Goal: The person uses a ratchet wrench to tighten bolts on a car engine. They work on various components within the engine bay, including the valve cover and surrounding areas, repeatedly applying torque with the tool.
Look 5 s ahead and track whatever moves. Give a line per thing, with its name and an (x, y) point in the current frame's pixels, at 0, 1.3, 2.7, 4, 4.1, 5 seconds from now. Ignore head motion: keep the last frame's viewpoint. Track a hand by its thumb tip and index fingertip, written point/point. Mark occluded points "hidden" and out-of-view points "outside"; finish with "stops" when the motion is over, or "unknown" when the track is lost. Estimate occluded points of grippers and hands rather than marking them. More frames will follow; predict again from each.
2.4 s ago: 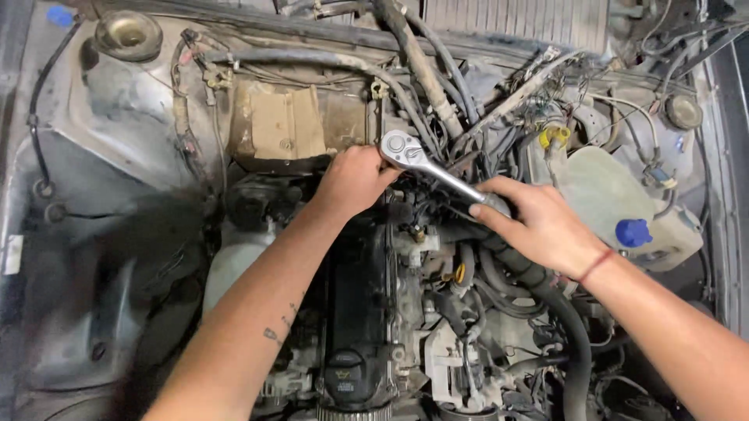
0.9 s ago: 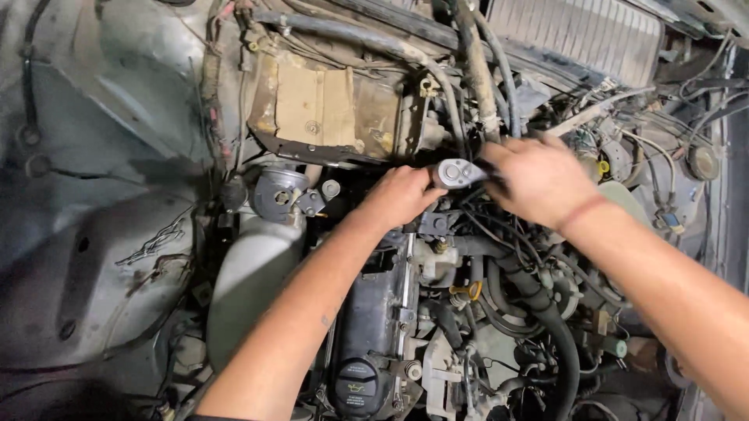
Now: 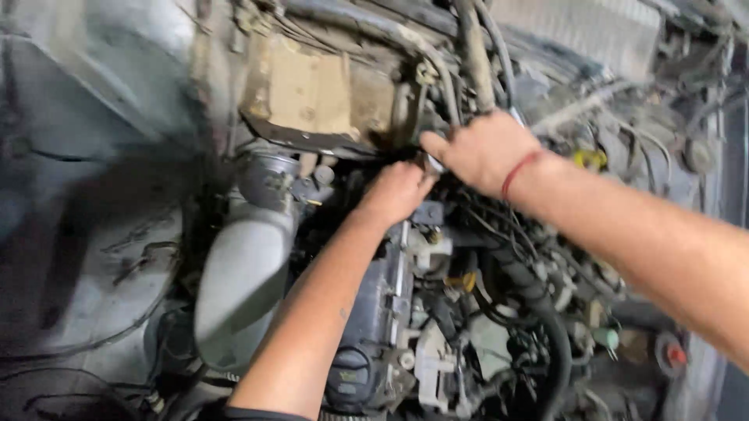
chrome ratchet wrench with dark grip: (480, 143) (491, 206) (483, 224) (477, 140) (472, 152) (489, 221)
long metal socket bit: hidden (423, 149) (421, 170) hidden hidden (427, 162)
left hand: (432, 178)/(418, 187) (425, 177)/(421, 164) (428, 188)/(422, 190) (425, 183)/(418, 183) (420, 185)/(417, 182) (432, 182)/(420, 189)
right hand: (453, 154)/(440, 140) (445, 184)/(469, 180) (434, 209)/(461, 210) (450, 136)/(452, 130) (459, 157)/(465, 157) (445, 201)/(466, 180)

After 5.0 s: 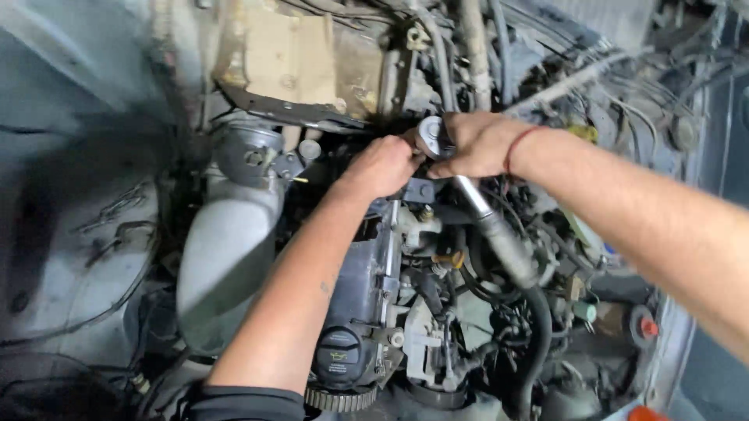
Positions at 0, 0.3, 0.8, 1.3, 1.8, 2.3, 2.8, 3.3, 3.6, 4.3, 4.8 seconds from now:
chrome ratchet wrench with dark grip: (475, 199) (468, 202) (469, 153) (464, 136) (454, 200) (461, 129) (463, 153) (468, 151) (470, 214) (406, 208) (458, 203)
left hand: (419, 161)/(407, 168) (407, 164)/(398, 169) (406, 169)/(396, 174) (407, 166)/(400, 162) (404, 165)/(391, 162) (407, 163)/(391, 163) (409, 171)/(396, 176) (404, 174)/(394, 177) (409, 174)/(396, 175) (399, 94)/(413, 95) (448, 110)/(426, 131)
right hand: (432, 179)/(452, 158) (415, 181)/(439, 166) (436, 164)/(457, 138) (439, 123)/(449, 119) (419, 176)/(443, 182) (445, 136)/(438, 118) (423, 169)/(439, 154) (429, 171)/(454, 152) (413, 187)/(445, 170) (426, 163)/(410, 171) (481, 270)/(468, 237)

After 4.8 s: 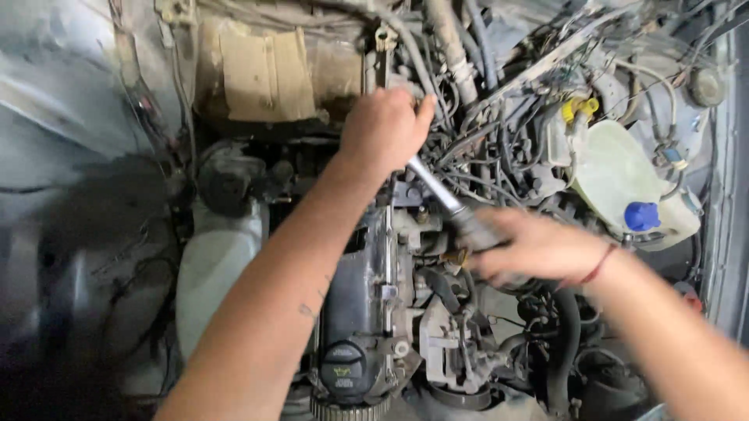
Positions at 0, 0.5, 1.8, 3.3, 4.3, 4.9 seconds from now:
chrome ratchet wrench with dark grip: (446, 199) (475, 158) (452, 189) (367, 217) (414, 211) (425, 176)
left hand: (425, 99)/(406, 125) (416, 98)/(404, 128) (408, 94)/(399, 119) (404, 74)/(380, 90) (413, 74)/(373, 94) (329, 94)/(343, 102)
right hand: (475, 270)/(461, 233) (496, 202)/(488, 193) (472, 237)/(475, 227) (337, 268)/(347, 262) (411, 258)/(419, 257) (450, 220)/(442, 215)

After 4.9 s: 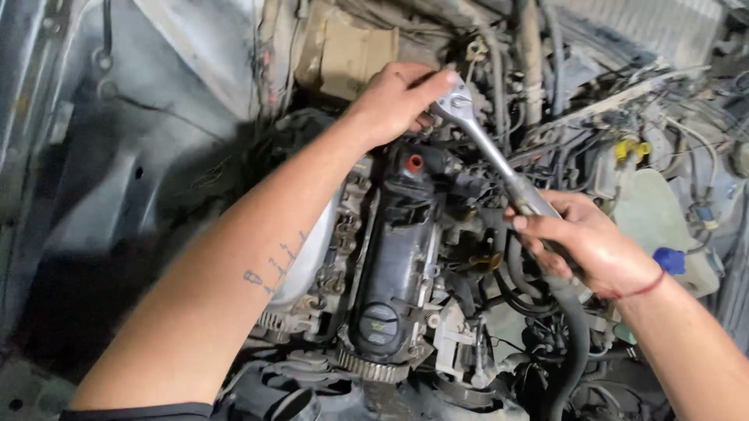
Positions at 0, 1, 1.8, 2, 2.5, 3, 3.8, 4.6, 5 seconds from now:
chrome ratchet wrench with dark grip: (510, 178) (407, 241) (330, 213) (314, 219) (331, 252) (329, 259) stops
left hand: (450, 79)/(451, 92) (379, 161)/(375, 179) (378, 156)/(372, 183) (369, 159)/(367, 183) (337, 172)/(347, 200) (343, 179)/(349, 201) stops
right hand: (522, 223)/(512, 218) (404, 285)/(409, 274) (386, 190)/(391, 175) (382, 182)/(395, 172) (395, 180)/(395, 161) (385, 184)/(399, 169) (389, 176)/(394, 174) (386, 175)/(404, 172) (389, 181)/(404, 179)

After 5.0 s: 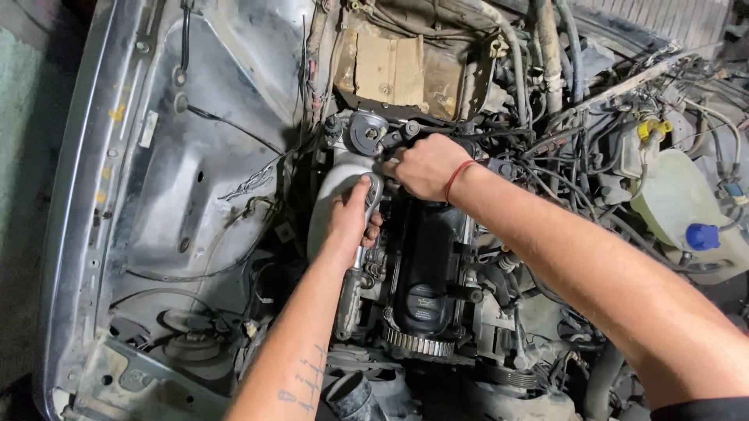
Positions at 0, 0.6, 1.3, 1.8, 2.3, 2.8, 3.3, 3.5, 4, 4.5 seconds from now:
chrome ratchet wrench with dark grip: (359, 255) (364, 248) (371, 248) (372, 248) (370, 246) (373, 238) stops
long metal socket bit: (392, 167) hidden hidden hidden hidden (438, 114) (417, 94) (410, 100) (405, 100) (405, 99)
left hand: (368, 180)/(376, 201) (371, 172)/(377, 194) (373, 176)/(382, 198) (370, 173)/(382, 196) (369, 171)/(381, 194) (370, 169)/(385, 193) (371, 167)/(382, 193) (369, 168)/(382, 191) (369, 167)/(382, 190) (364, 161)/(380, 182)
right hand: (406, 180)/(419, 178) (411, 169)/(429, 167) (414, 165)/(421, 168) (407, 174)/(405, 156) (413, 173)/(428, 164) (441, 95)/(447, 88) (414, 103)/(424, 94) (409, 104)/(414, 98) (406, 111)/(414, 100) (415, 106)/(397, 93)

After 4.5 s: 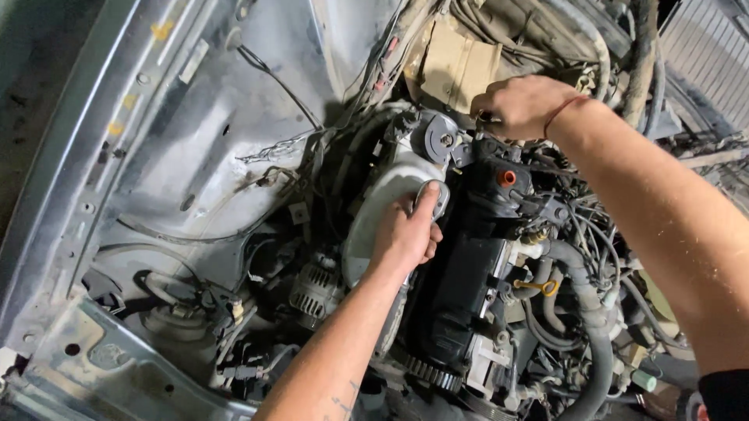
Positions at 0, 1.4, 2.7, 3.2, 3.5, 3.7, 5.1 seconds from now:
long metal socket bit: (483, 122) (490, 123) (483, 118) (490, 116) (495, 115) (498, 115) (563, 109)
right hand: (494, 134)/(476, 111) (492, 130)/(500, 124) (473, 125)/(500, 120) (478, 113)/(497, 115) (482, 120)/(494, 118) (481, 130)/(495, 124) (592, 120)/(598, 88)

